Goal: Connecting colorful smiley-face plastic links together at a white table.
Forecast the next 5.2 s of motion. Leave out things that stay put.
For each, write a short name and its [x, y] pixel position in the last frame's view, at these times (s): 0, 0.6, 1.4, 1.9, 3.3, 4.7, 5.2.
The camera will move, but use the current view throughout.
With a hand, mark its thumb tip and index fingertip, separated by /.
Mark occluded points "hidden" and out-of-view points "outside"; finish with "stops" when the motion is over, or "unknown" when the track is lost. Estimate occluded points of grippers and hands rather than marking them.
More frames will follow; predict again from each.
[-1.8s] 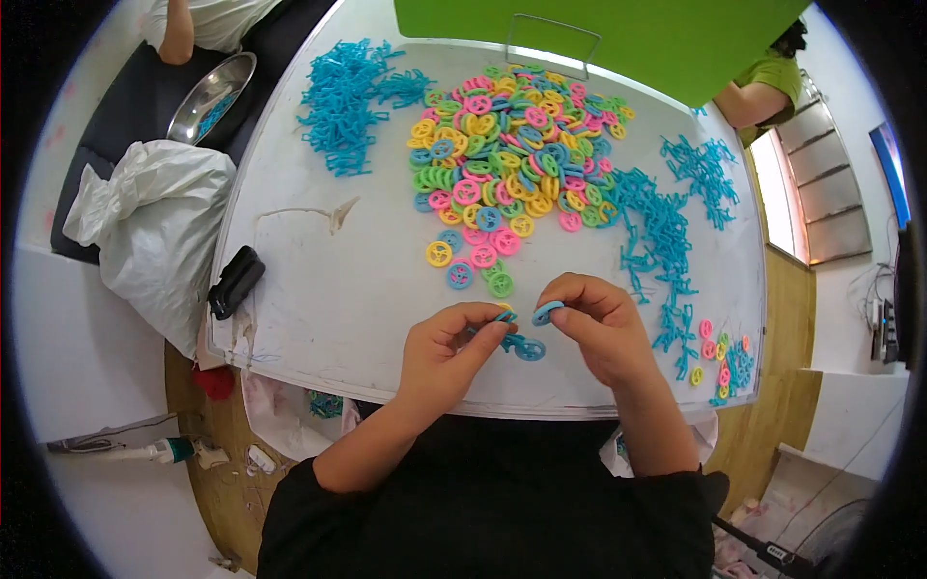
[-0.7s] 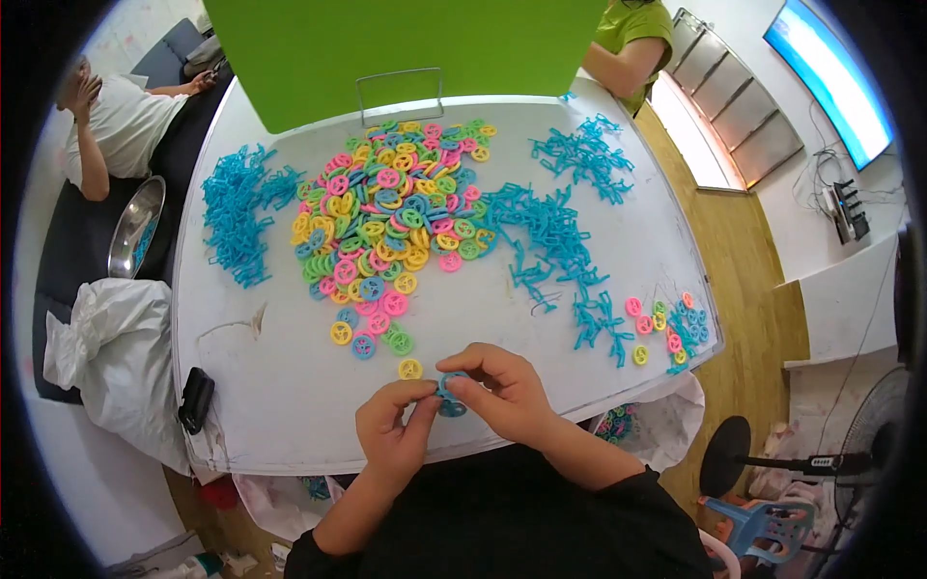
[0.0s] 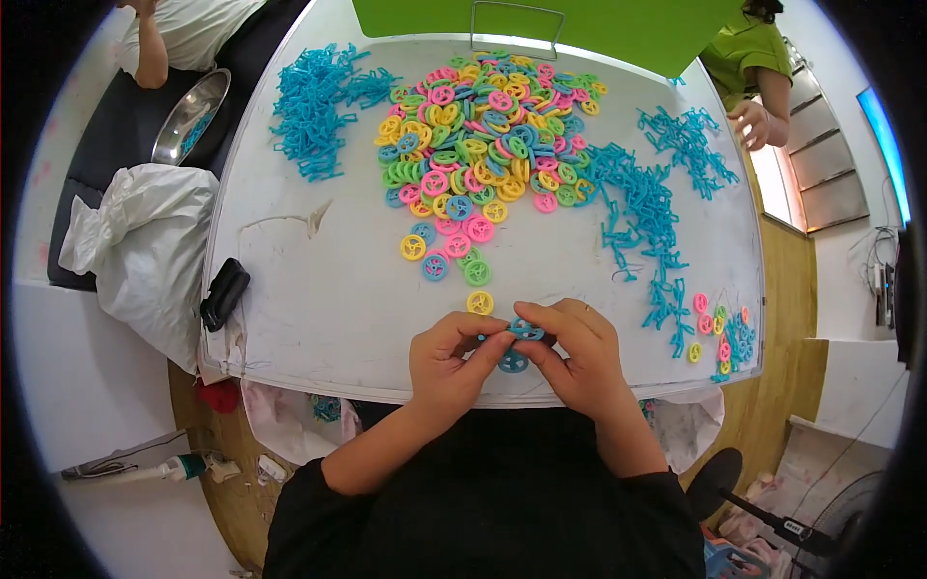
teal plastic frame with a blue wheel: [503, 347] [508, 341] [684, 381] hidden hidden hidden hidden
blue plastic wheel link: [526, 330] [523, 310] [703, 384] hidden hidden hidden hidden
teal plastic connector frame: hidden hidden hidden hidden hidden [488, 336] [510, 325]
pink plastic wheel link: hidden hidden hidden hidden hidden [550, 312] [535, 329]
left hand: [505, 338]/[502, 326] [505, 322]/[502, 312] [515, 366]/[529, 340] [492, 344]/[501, 332] [481, 369]/[487, 353] [486, 347]/[485, 327] [505, 343]/[502, 322]
right hand: [522, 346]/[520, 304] [616, 306]/[619, 271] [676, 384]/[676, 369] [672, 433]/[680, 425] [644, 267]/[645, 252] [545, 310]/[546, 297] [540, 320]/[533, 323]

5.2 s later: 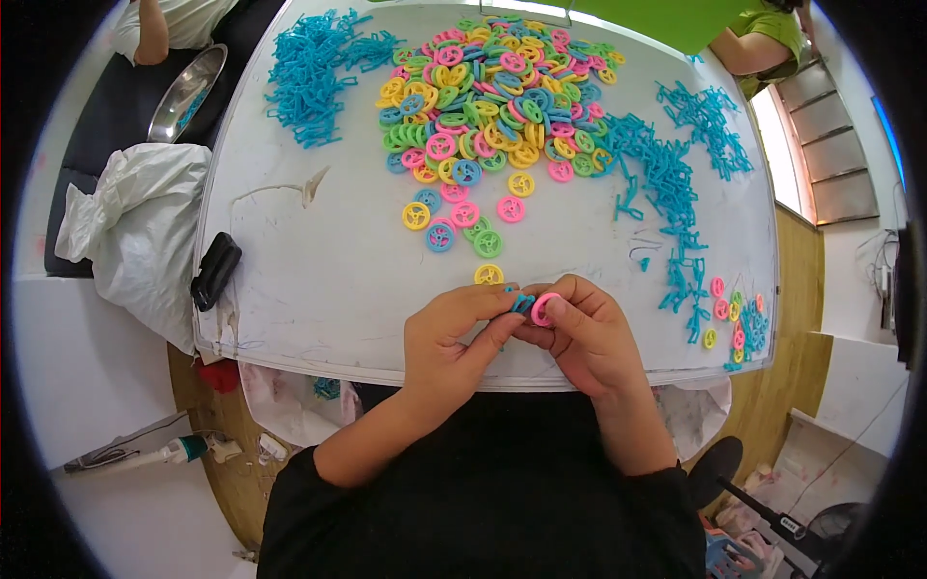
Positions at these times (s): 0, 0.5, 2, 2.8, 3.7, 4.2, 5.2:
teal plastic connector frame: [520, 303] [529, 316] [498, 328] [516, 311] [520, 332] [515, 328] hidden
pink plastic wheel link: [547, 308] [545, 301] [521, 334] [542, 328] [516, 347] hidden hidden
pink plastic wheel link: [511, 208] [511, 208] [505, 214] [534, 291] [534, 317] [535, 321] hidden
left hand: [514, 323]/[512, 299] [523, 329]/[522, 306] [481, 332]/[486, 313] [509, 316]/[509, 295] [507, 328]/[505, 315] [509, 335]/[507, 320] [473, 333]/[489, 323]
right hand: [554, 298]/[546, 302] [546, 294]/[544, 289] [522, 231]/[514, 208] [530, 290]/[522, 287] [528, 340]/[526, 292] [540, 334]/[526, 299] [699, 391]/[695, 379]

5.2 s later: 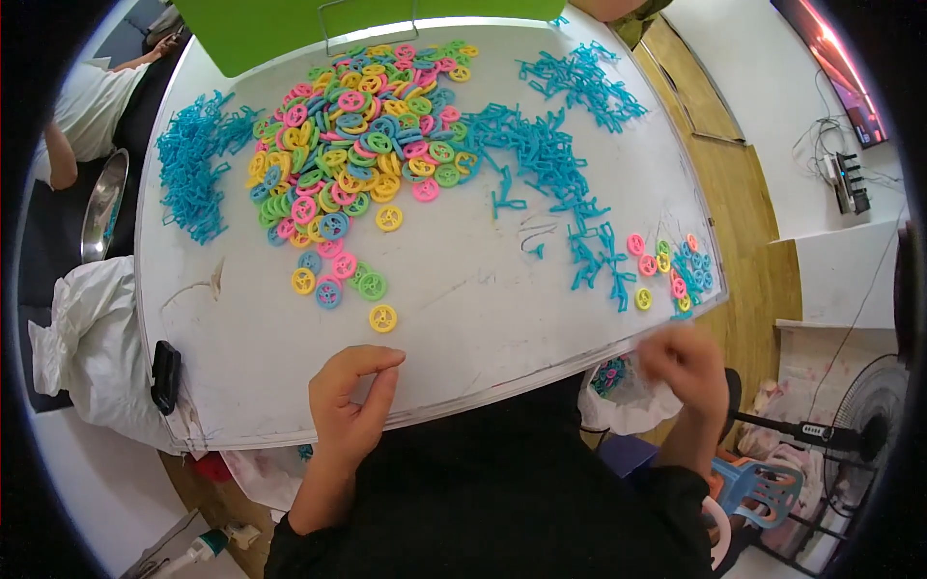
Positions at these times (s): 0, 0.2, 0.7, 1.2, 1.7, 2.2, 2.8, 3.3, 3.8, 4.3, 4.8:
teal plastic connector frame: hidden hidden [490, 227] [413, 361] [419, 385] [416, 384] [343, 377] [422, 332] [439, 338] [434, 348] [416, 366]
green plastic wheel link: [372, 285] [372, 285] [372, 285] [372, 285] [372, 285] [372, 285] [413, 304] [456, 323] [447, 326] [438, 344] [440, 352]
left hand: [387, 373]/[396, 360] [388, 379]/[397, 366] [389, 380]/[392, 364] [411, 384]/[403, 346] [407, 379]/[393, 342] [424, 397]/[413, 372] [361, 380]/[358, 370] [423, 346]/[420, 320] [436, 355]/[423, 340] [426, 355]/[413, 346] [428, 374]/[416, 356]
right hand: [644, 358]/[636, 347] [580, 248]/[576, 233] [508, 254]/[509, 242] [439, 390]/[433, 382] [447, 390]/[422, 371] [443, 385]/[432, 370] [383, 293]/[369, 271] [456, 331]/[450, 321] [444, 324]/[445, 321] [449, 331]/[434, 319] [450, 360]/[427, 330]

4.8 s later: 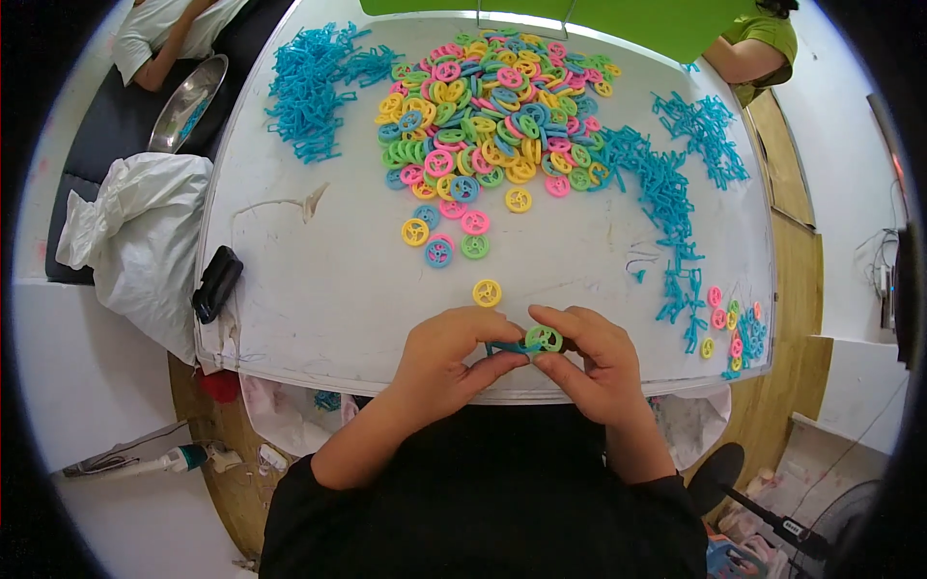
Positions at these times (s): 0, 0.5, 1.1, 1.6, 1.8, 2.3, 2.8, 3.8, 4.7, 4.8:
teal plastic connector frame: [507, 347] [503, 353] [502, 346] [512, 346] [488, 344] [460, 316] [490, 320] [524, 333] [524, 344] [522, 345]
green plastic wheel link: [543, 340] [537, 346] [537, 334] [528, 335] [513, 340] [479, 351] [504, 354] [541, 355] [525, 359] [522, 363]
green plastic wheel link: [475, 246] [475, 246] [475, 246] [475, 246] [475, 246] [495, 243] [546, 275] [544, 318] [545, 338] [541, 339]
left hand: [514, 359]/[512, 338] [511, 365]/[497, 330] [516, 355]/[504, 331] [505, 351]/[502, 328] [502, 352]/[496, 310] [468, 324]/[465, 294] [488, 323]/[494, 302] [516, 343]/[515, 323] [520, 347]/[516, 333] [519, 347]/[514, 335]
right hand: [544, 351]/[534, 316] [540, 365]/[533, 322] [541, 353]/[533, 312] [520, 377]/[508, 364] [516, 335]/[508, 329] [511, 275]/[491, 250] [551, 284]/[545, 263] [547, 312]/[538, 315] [538, 359]/[534, 312] [536, 361]/[532, 313]

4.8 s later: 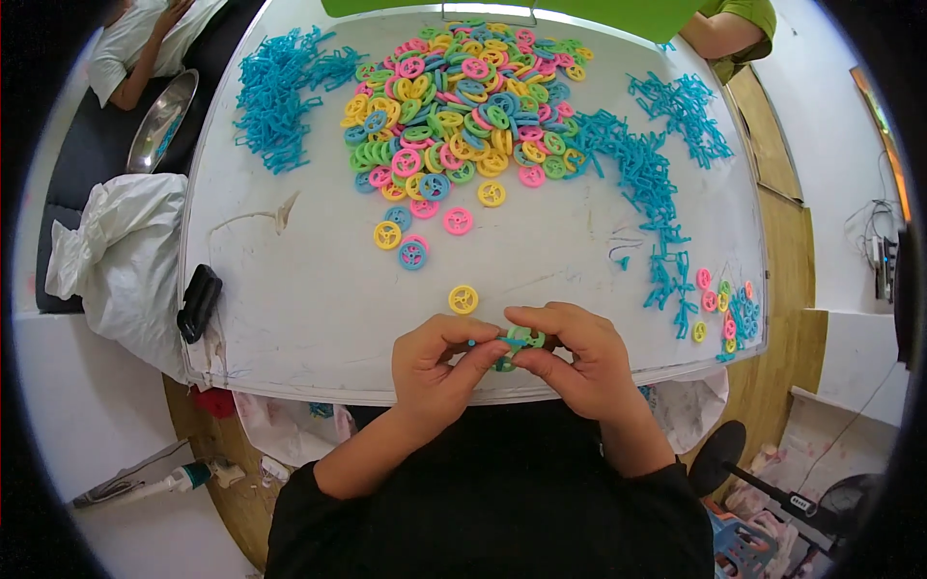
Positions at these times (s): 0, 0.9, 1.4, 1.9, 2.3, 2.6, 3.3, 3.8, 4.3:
teal plastic connector frame: [503, 345] [667, 406] hidden hidden hidden hidden hidden hidden hidden
green plastic wheel link: [523, 337] [665, 385] hidden hidden hidden hidden hidden hidden hidden
teal plastic connector frame: hidden hidden hidden [617, 188] [584, 265] [540, 327] [497, 333] [455, 343] [482, 340]
left hand: [500, 347]/[494, 335] [526, 397]/[534, 360] [462, 332]/[467, 318] [465, 343]/[470, 331] [513, 324]/[518, 286] [531, 350]/[542, 300] [503, 346]/[501, 324] [461, 351]/[462, 334] [480, 341]/[483, 327]
right hand: [519, 360]/[511, 312] [679, 426]/[679, 408] [664, 392]/[661, 382] [630, 208]/[624, 174] [594, 282]/[585, 257] [537, 333]/[535, 335] [539, 306]/[530, 296] [536, 178]/[528, 164] [555, 237]/[556, 224]

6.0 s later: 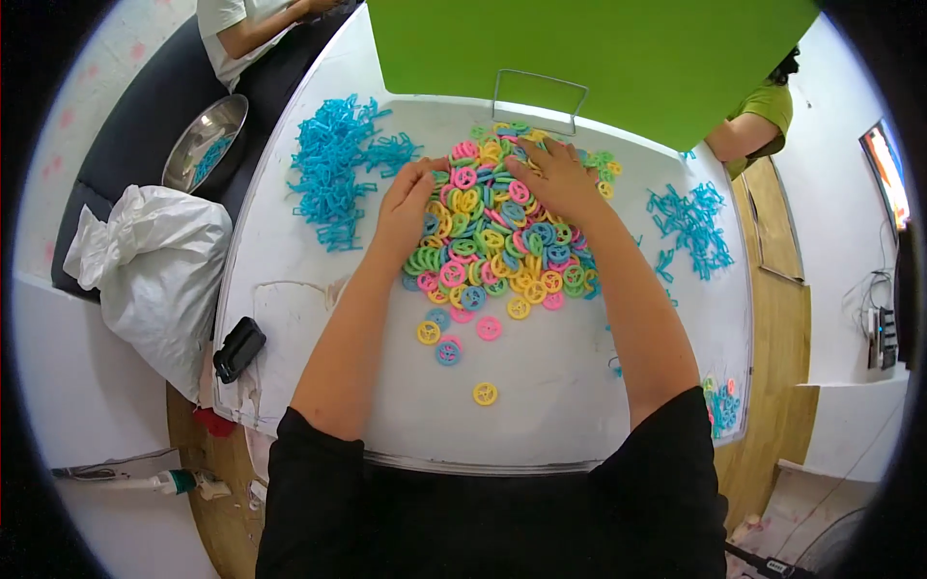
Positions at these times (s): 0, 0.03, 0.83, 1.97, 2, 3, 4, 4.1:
teal plastic connector frame: hidden hidden [451, 328] [519, 430] [517, 431] [535, 436] [527, 441] [517, 435]
blue plastic wheel link: hidden hidden hidden [593, 356] [602, 354] [545, 426] [544, 431] [532, 416]
pile of colorful plastic wheel links: [495, 220] [494, 219] [492, 288] [510, 291] stops
left hand: [425, 174]/[440, 169] [430, 177]/[445, 170] [453, 329]/[458, 320] [512, 428]/[516, 416] [512, 427]/[516, 415] [524, 438]/[523, 429] [517, 434]/[514, 424] [513, 429]/[508, 421]
right hand: [513, 164]/[531, 142] [512, 167]/[529, 145] [535, 345]/[525, 294] [592, 360]/[598, 346] [598, 364]/[603, 351] [547, 421]/[546, 405] [538, 451]/[541, 408] [540, 452]/[544, 410]

